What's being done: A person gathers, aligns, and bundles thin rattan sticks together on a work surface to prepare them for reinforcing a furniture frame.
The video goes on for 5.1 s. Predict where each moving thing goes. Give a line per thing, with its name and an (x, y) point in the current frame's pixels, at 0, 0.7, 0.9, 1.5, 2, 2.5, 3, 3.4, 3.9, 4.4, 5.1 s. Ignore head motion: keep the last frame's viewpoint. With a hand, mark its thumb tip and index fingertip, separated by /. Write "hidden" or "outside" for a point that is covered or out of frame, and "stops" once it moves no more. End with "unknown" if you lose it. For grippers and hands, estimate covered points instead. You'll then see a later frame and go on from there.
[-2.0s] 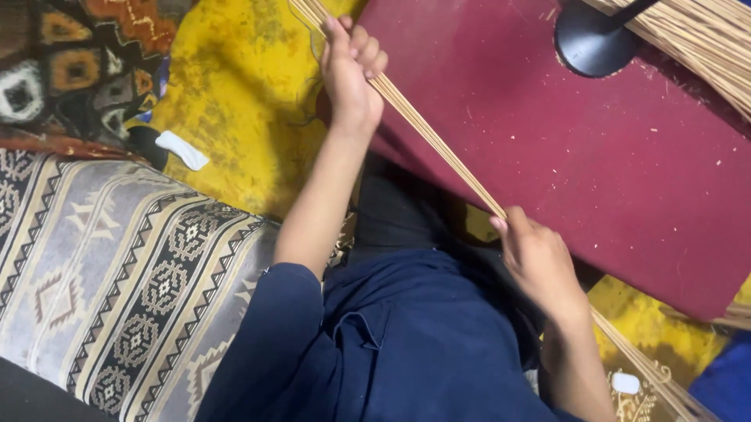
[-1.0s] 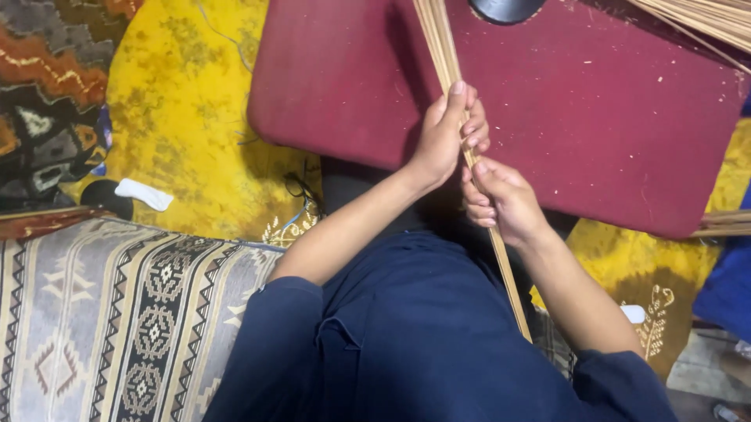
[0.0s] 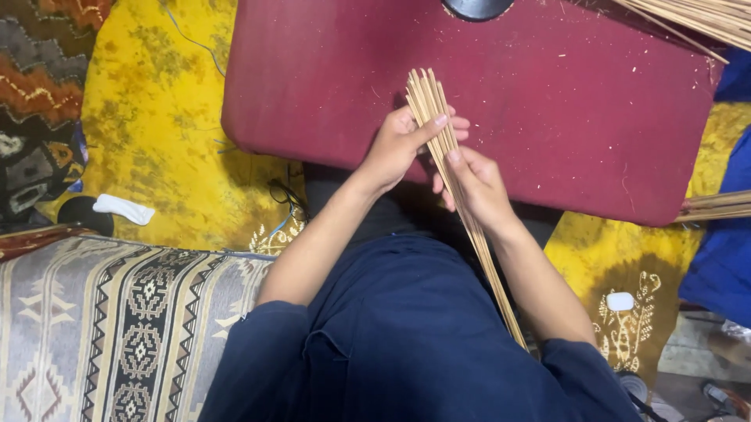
bundle of thin rattan sticks: (465, 205) (459, 185) (460, 185) (459, 179) (460, 184) (460, 173) stops
left hand: (444, 113)/(451, 104) (440, 91)/(441, 75) (441, 90)/(442, 77) (442, 91)/(439, 74) (438, 89)/(439, 74) (444, 76)/(439, 83) (445, 69)/(447, 77) (446, 67)/(451, 70) (445, 75)/(443, 71) stops
right hand: (452, 149)/(435, 164) (449, 116)/(443, 127) (451, 116)/(440, 125) (454, 117)/(457, 127) (449, 118)/(447, 117) (447, 120)/(449, 116) (446, 121)/(449, 116) (444, 123)/(449, 114) (452, 121)/(455, 113) (455, 123)/(457, 116) (447, 124)/(455, 107)

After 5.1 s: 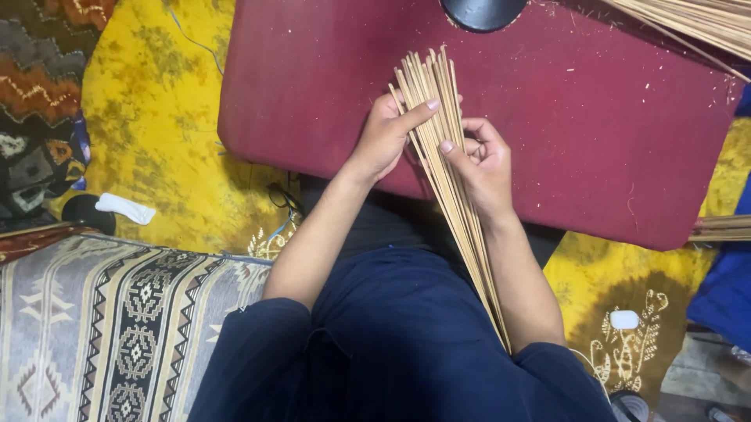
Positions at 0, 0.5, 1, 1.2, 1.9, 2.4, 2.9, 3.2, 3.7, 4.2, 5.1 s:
right hand: (445, 143)/(455, 125) (452, 136)/(456, 124) (459, 139)/(461, 129) (451, 142)/(456, 128) (457, 135)/(458, 124) stops

